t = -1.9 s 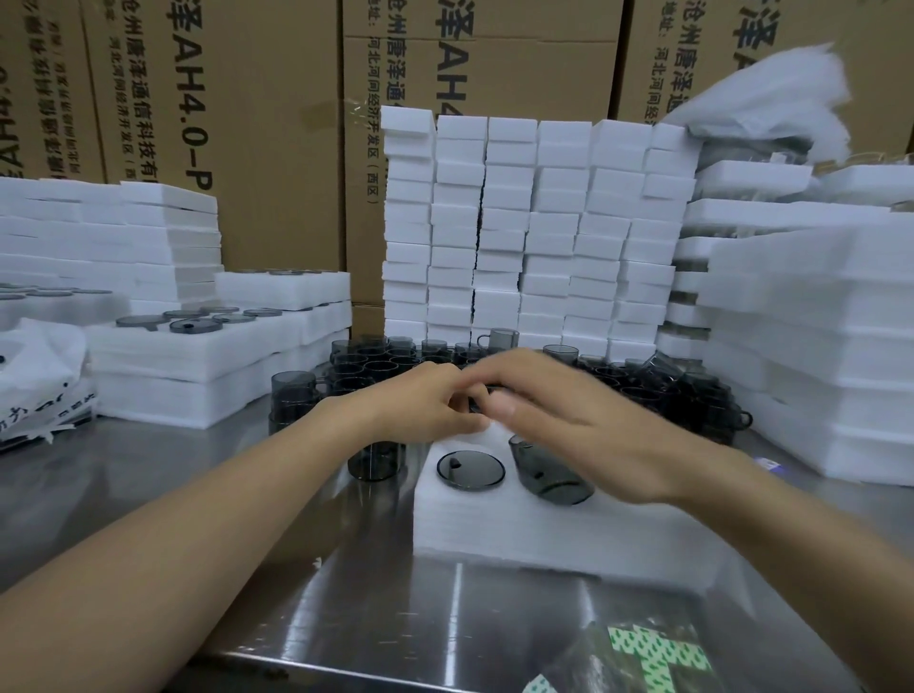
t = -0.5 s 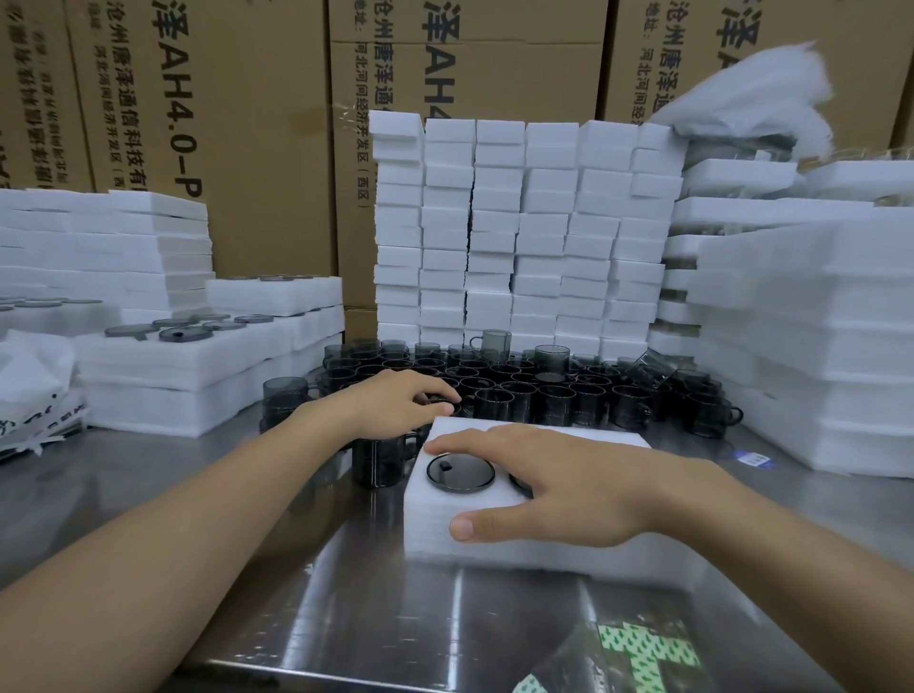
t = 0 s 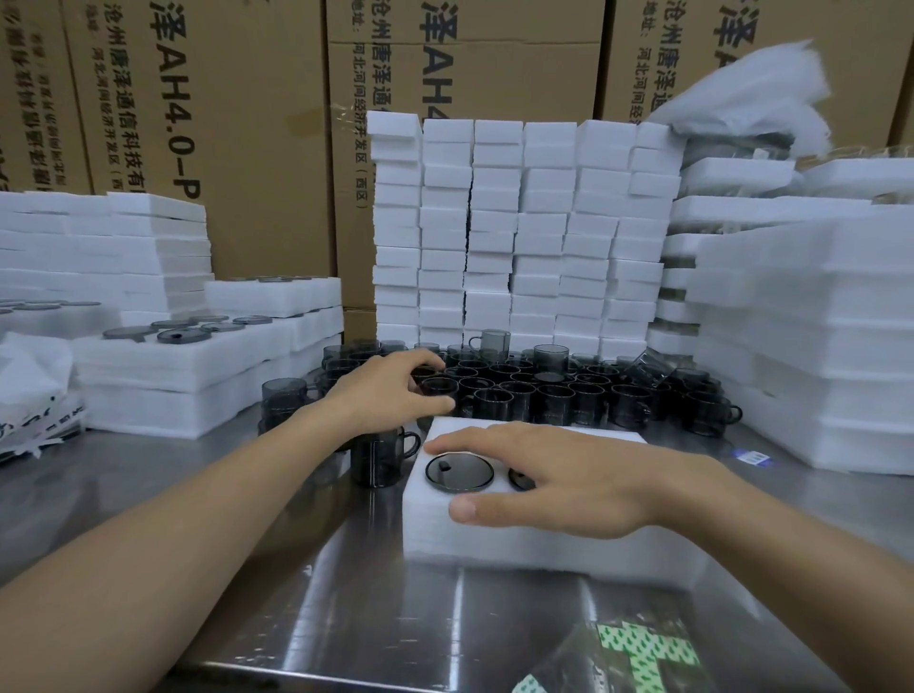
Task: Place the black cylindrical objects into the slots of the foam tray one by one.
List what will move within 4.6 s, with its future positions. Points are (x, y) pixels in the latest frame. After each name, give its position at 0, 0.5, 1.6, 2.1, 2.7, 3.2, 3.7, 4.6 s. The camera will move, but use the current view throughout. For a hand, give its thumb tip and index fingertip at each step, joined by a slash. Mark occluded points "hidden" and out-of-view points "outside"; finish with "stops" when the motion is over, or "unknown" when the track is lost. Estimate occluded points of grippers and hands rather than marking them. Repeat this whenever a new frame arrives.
smoky black glass cup: (436, 391) (495, 347) (522, 329) (518, 329) (511, 331) (523, 334) (512, 318) (525, 331)
left hand: (457, 397)/(446, 364) (493, 315)/(490, 331) (513, 351)/(510, 287) (522, 347)/(509, 284) (484, 316)/(498, 301) (514, 367)/(511, 299) (516, 342)/(508, 305) (521, 359)/(515, 332)
right hand: (454, 504)/(424, 441) (497, 392)/(509, 320) (531, 361)/(529, 293) (519, 366)/(527, 292) (501, 353)/(497, 352) (516, 354)/(534, 318) (510, 347)/(529, 314) (521, 340)/(529, 328)

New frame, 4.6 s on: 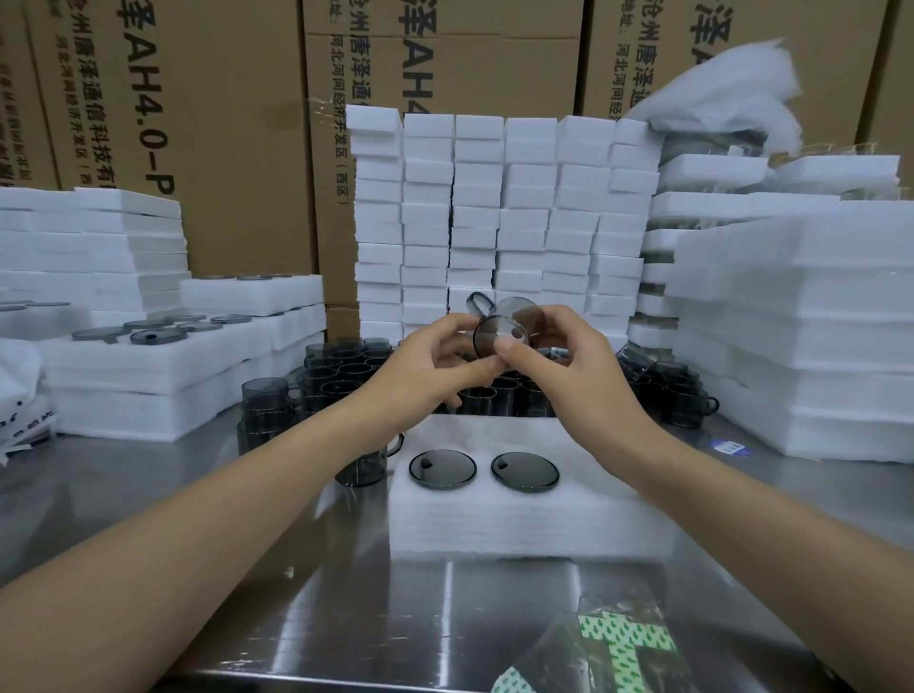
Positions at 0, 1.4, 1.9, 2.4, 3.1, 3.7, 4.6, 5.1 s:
smoky black glass cup: (506, 327) (495, 338) (496, 351) (507, 358) (504, 367) (530, 360) (504, 411) (500, 410)
left hand: (502, 355)/(497, 329) (509, 366)/(490, 321) (507, 379)/(489, 334) (495, 376)/(497, 322) (483, 360)/(490, 339) (493, 420)/(493, 416) (441, 401)/(458, 429) (466, 405)/(434, 423)
right hand: (501, 337)/(509, 324) (500, 344)/(501, 314) (490, 347)/(502, 323) (509, 352)/(505, 335) (497, 370)/(492, 342) (526, 357)/(510, 334) (509, 413)/(490, 376) (500, 415)/(482, 374)

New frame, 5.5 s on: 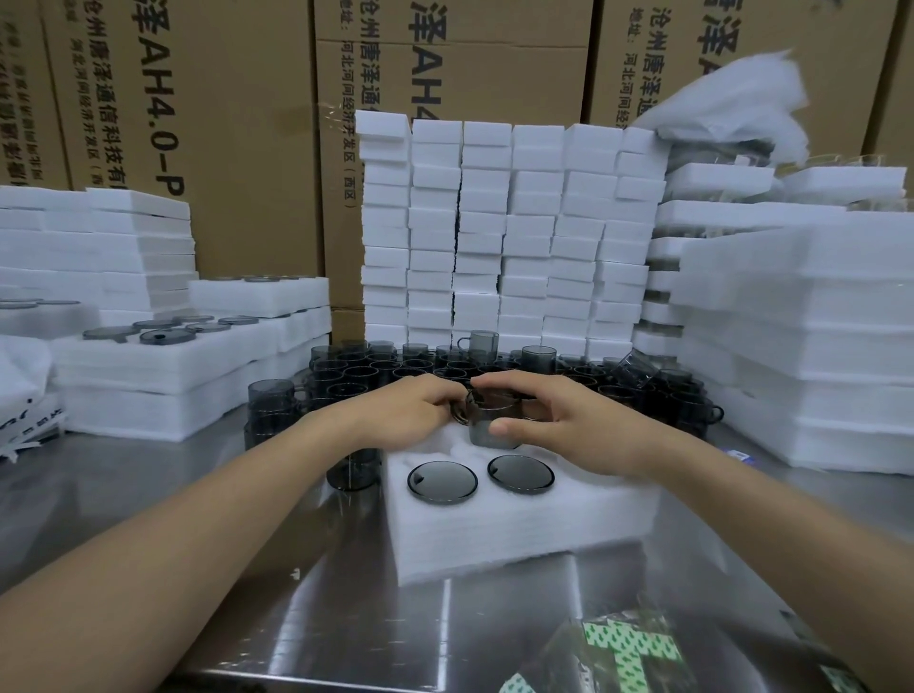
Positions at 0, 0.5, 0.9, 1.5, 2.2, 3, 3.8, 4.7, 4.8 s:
white foam tray: (520, 500) (519, 500) (518, 499) (519, 498) (528, 519) (529, 517) (519, 501) stops
smoky black glass cup: (496, 417) (494, 419) (500, 384) (534, 348) (471, 408) (570, 438) (595, 457) hidden hidden
left hand: (443, 404)/(465, 421) (426, 385)/(464, 393) (457, 390)/(473, 396) (494, 435)/(480, 443) (461, 348)/(483, 378) (506, 408)/(513, 408) (483, 429)/(493, 428) (458, 432)/(449, 441) (476, 426)/(473, 433)
right hand: (497, 427)/(475, 385) (490, 420)/(467, 380) (503, 389)/(495, 346) (523, 348)/(533, 307) (469, 430)/(460, 366) (564, 433)/(545, 415) (595, 468)/(566, 438) (456, 458)/(426, 408) (467, 401)/(441, 360)

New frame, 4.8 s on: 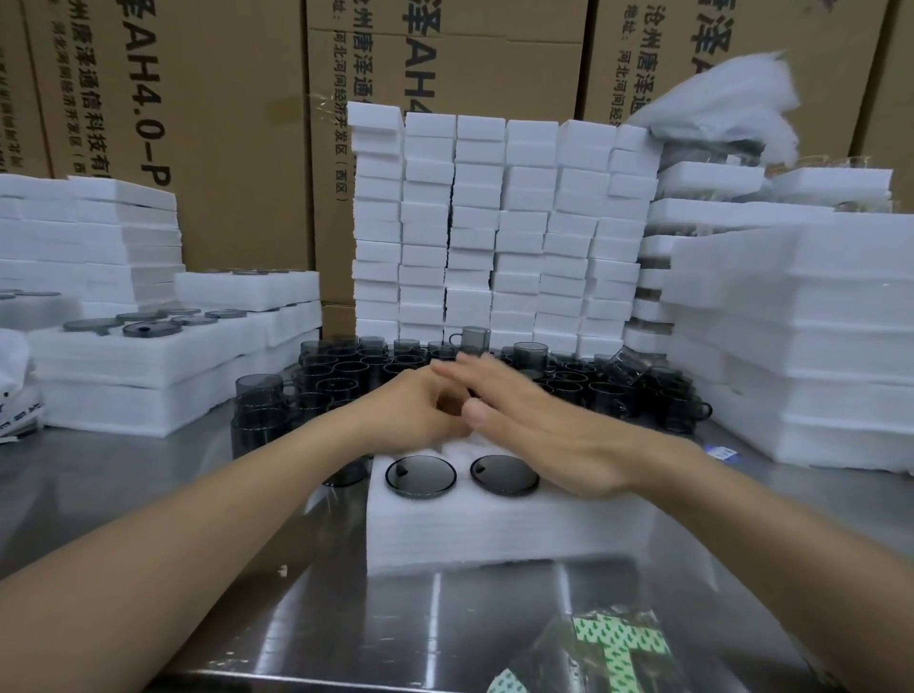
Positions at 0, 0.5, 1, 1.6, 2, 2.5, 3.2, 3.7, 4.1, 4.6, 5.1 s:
smoky black glass cup: (347, 472) (347, 472) (347, 472) (335, 449) (340, 423) (465, 391) (493, 358) (480, 310) (466, 304) (481, 337) (497, 336)
left hand: (468, 422)/(465, 429) (363, 331)/(364, 346) (317, 375)/(303, 377) (366, 436)/(369, 424) (365, 408)/(362, 401) (476, 372)/(481, 361) (497, 368)/(498, 337) (473, 353)/(481, 280) (475, 315)/(464, 278) (456, 299)/(461, 396) (495, 339)/(486, 312)
right hand: (459, 396)/(432, 354) (455, 424)/(428, 391) (453, 425)/(429, 401) (450, 429)/(428, 409) (448, 435)/(430, 420) (450, 425)/(455, 314) (516, 390)/(494, 309) (489, 373)/(494, 275) (494, 355)/(490, 300) (482, 347)/(495, 348) (475, 385)/(493, 326)

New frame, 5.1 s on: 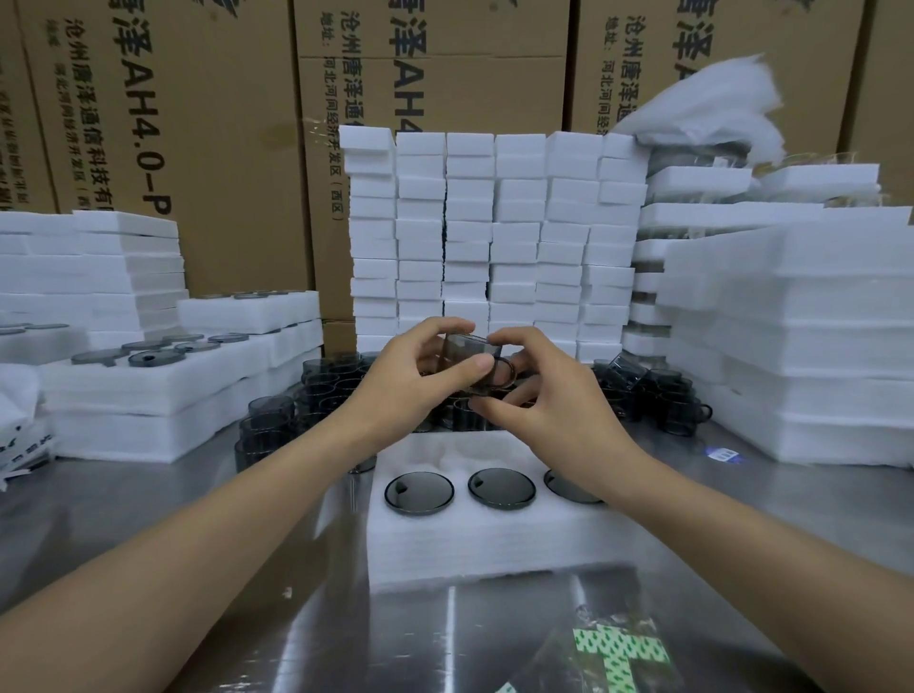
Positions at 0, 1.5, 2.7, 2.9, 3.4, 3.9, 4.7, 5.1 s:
smoky black glass cup: (471, 364) (489, 364) (373, 394) (407, 424) (416, 434) (418, 442) (418, 448) (418, 454)
left hand: (487, 354)/(479, 327) (473, 356)/(497, 330) (386, 404)/(408, 378) (408, 443)/(441, 407) (409, 452)/(464, 411) (433, 420)/(481, 418) (429, 427)/(483, 425) (433, 437)/(482, 426)
right hand: (470, 400)/(485, 342) (469, 394)/(500, 305) (463, 413)/(461, 367) (465, 414)/(462, 373) (455, 438)/(452, 433) (451, 451)/(446, 458) (448, 440)/(440, 448) (442, 443)/(433, 450)

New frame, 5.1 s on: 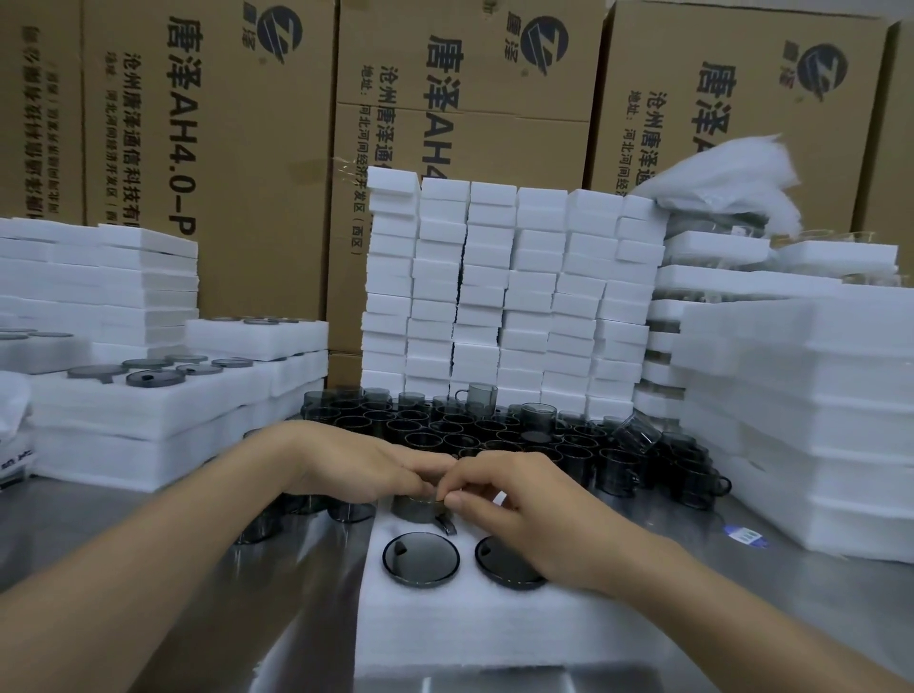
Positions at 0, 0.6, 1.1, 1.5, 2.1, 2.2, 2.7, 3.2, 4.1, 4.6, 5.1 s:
white foam tray: (508, 586) (516, 587) (537, 557) (534, 556) (526, 558) stops
smoky black glass cup: (420, 509) (459, 485) stops
smoky black glass cup: (351, 509) (351, 509) (356, 494) (380, 454) (501, 440) (506, 434) (492, 426) (487, 432) (492, 382) (486, 391) (501, 384)
left hand: (437, 490)/(491, 483) (404, 406)/(445, 416) (401, 484)/(394, 461) (402, 475)/(409, 420) (503, 465)/(510, 373) (506, 461)/(511, 363) (489, 457)/(516, 362) (483, 475)/(516, 385) (480, 417)/(494, 343) (491, 416)/(485, 331) (486, 396)/(492, 362)
right hand: (447, 500)/(437, 507) (465, 541)/(451, 504) (515, 526)/(505, 495) (510, 513)/(492, 491) (494, 466)/(503, 389) (500, 456)/(510, 385) (514, 448)/(503, 378) (484, 470)/(493, 376) (521, 427)/(525, 390) (508, 433)/(521, 400) (526, 408)/(525, 418)

